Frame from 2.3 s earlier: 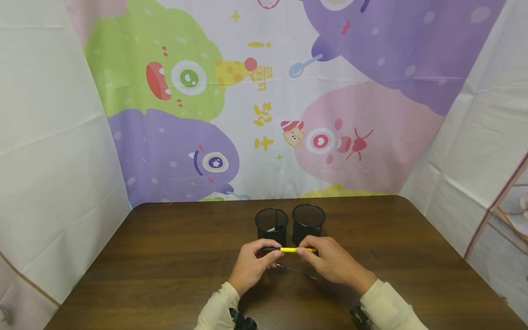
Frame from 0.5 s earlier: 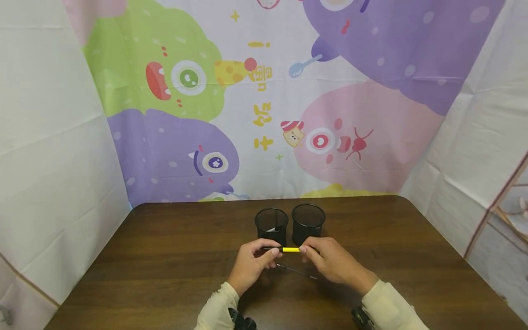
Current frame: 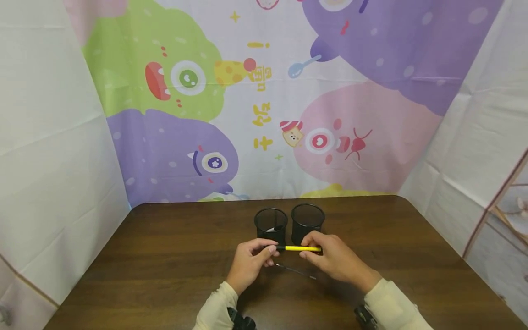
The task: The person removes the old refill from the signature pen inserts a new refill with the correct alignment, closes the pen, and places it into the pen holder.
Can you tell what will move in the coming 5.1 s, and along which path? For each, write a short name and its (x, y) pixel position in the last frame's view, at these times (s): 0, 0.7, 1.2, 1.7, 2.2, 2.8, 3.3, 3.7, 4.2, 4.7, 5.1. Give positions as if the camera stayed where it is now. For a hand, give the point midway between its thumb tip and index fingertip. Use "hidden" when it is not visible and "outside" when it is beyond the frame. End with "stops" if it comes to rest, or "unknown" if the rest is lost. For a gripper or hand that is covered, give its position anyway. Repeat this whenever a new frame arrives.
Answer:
yellow and black pen: (291, 248) (292, 248) (293, 249) (294, 250) (293, 250) (292, 251) (289, 251) (286, 251) (280, 247) (272, 241) (265, 231)
left hand: (274, 241) (274, 242) (275, 242) (276, 244) (276, 243) (277, 243) (276, 241) (273, 238) (266, 232) (258, 225) (253, 216)

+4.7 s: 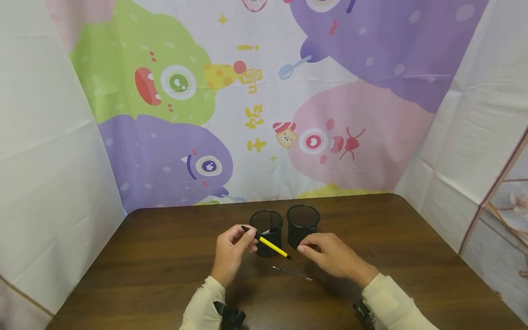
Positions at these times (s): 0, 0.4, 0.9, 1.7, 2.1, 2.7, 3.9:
yellow and black pen: (266, 243) (260, 233) (250, 222) (250, 215) (253, 216) (256, 224) hidden
left hand: (253, 228) (247, 219) (237, 209) (242, 203) (246, 205) (252, 210) (261, 222)

